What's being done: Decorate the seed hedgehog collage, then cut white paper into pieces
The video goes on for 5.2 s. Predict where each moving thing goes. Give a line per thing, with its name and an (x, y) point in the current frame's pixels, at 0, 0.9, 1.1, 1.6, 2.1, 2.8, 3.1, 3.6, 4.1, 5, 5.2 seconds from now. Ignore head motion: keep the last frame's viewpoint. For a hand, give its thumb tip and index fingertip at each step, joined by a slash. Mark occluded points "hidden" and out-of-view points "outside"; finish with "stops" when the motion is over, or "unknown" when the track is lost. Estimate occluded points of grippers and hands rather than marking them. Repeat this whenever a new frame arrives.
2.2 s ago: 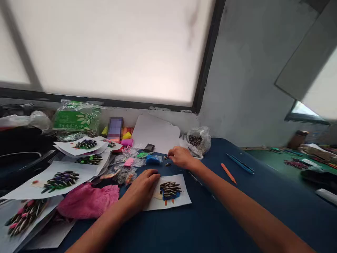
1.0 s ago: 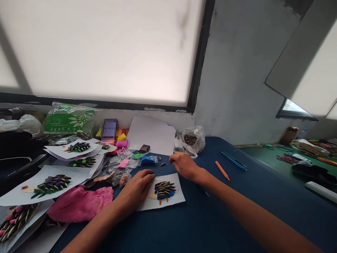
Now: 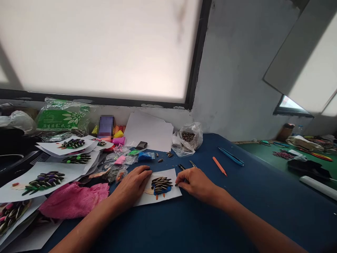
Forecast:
striped sunflower seed: (176, 185) (175, 183) (174, 188) (171, 187) (168, 188) (167, 187) (167, 187) (167, 188) hidden hidden hidden
right hand: (180, 184)/(175, 187) (178, 182)/(176, 187) (179, 187)/(177, 193) (176, 186)/(172, 189) (174, 186)/(171, 189) (171, 185)/(169, 189) (171, 186)/(171, 192) (171, 185)/(172, 193) (180, 174)/(179, 178) (172, 156)/(168, 155) (174, 156)/(169, 156)

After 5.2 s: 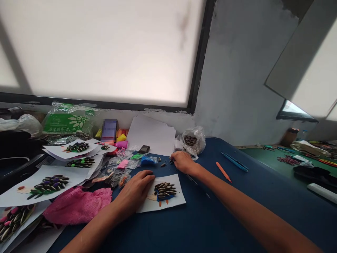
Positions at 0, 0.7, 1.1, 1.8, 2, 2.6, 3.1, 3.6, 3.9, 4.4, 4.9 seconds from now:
striped sunflower seed: hidden hidden hidden hidden (172, 162) (178, 183) (173, 194) (170, 194) stops
right hand: (176, 161)/(172, 161) (173, 164)/(170, 165) (173, 162)/(171, 162) (169, 163)/(168, 161) (177, 164)/(171, 163) (180, 182)/(178, 186) (178, 194)/(174, 199) (175, 193)/(172, 198) stops

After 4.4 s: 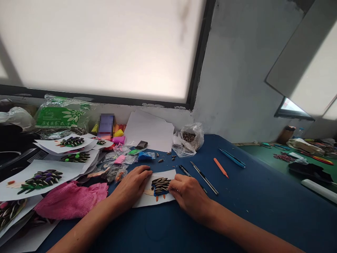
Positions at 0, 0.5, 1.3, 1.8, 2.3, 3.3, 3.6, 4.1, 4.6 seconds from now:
striped sunflower seed: hidden hidden hidden (168, 152) (170, 175) (166, 192) (165, 192) hidden hidden
right hand: (171, 188)/(170, 195) (170, 188)/(171, 195) (179, 161)/(178, 164) (165, 154)/(167, 150) (171, 174)/(168, 177) (169, 191)/(169, 197) (171, 191)/(169, 197) (173, 187)/(173, 190) (181, 181)/(172, 180)

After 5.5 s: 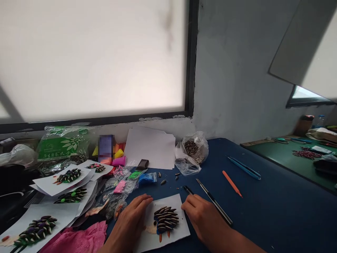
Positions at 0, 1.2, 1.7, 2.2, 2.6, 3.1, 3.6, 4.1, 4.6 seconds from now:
small clear bag of orange clay: (119, 209) (121, 203) (122, 195) (131, 197) (156, 195) (158, 208) (157, 213) (162, 207) (161, 212)
left hand: (142, 209)/(154, 202) (123, 209)/(128, 200) (127, 191)/(130, 187) (136, 194)/(131, 199) (159, 192)/(156, 195) (160, 209)/(156, 211) (154, 200)/(156, 207) (158, 200)/(159, 207) (161, 207)/(157, 206)
right hand: (194, 212)/(183, 216) (192, 208)/(184, 216) (189, 208)/(183, 218) (182, 202)/(175, 204) (152, 200)/(152, 198) (163, 204)/(167, 208) (159, 218)/(161, 220) (163, 205)/(166, 211) (167, 213)/(167, 219)

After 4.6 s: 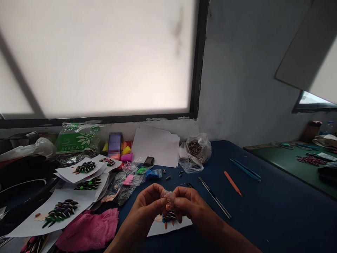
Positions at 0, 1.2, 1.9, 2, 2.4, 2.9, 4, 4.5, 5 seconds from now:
small clear bag of orange clay: (168, 200) (165, 193) (168, 198) (169, 198) (167, 198) (162, 205) (163, 195) (156, 199) (149, 234)
small piece of orange clay: hidden hidden hidden hidden hidden hidden (172, 189) (174, 190) (173, 196)
left hand: (169, 196)/(165, 196) (165, 192)/(163, 190) (174, 206)/(166, 200) (175, 209)/(166, 199) (175, 203)/(165, 200) (170, 196)/(162, 197) (163, 195)/(153, 196) (155, 189)/(159, 194) (173, 196)/(179, 204)
right hand: (173, 201)/(173, 207) (172, 199)/(169, 199) (169, 203)/(164, 196) (170, 202)/(166, 196) (170, 198)/(172, 200) (165, 212)/(168, 218) (174, 188)/(175, 197) (174, 189)/(173, 191) (167, 202)/(174, 200)

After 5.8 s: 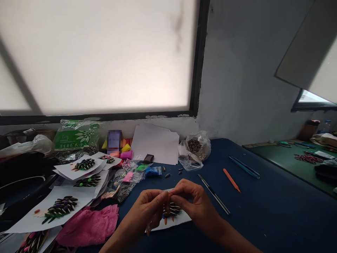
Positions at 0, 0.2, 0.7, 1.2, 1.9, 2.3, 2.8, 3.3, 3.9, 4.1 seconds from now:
left hand: (171, 189)/(169, 212) (169, 187)/(169, 204) (169, 188)/(169, 200) (170, 191)/(169, 208) (173, 192)/(169, 208) (176, 194)/(173, 210) (175, 195)/(172, 206) (172, 191)/(167, 207) (174, 194)/(170, 213) (177, 196)/(172, 214)
right hand: (170, 195)/(167, 200) (173, 189)/(167, 189) (172, 191)/(171, 199) (171, 196)/(167, 199) (170, 200)/(164, 201) (171, 199)/(166, 203) (169, 200)/(167, 205) (169, 200)/(163, 199) (171, 199)/(165, 202) (173, 202)/(172, 208)

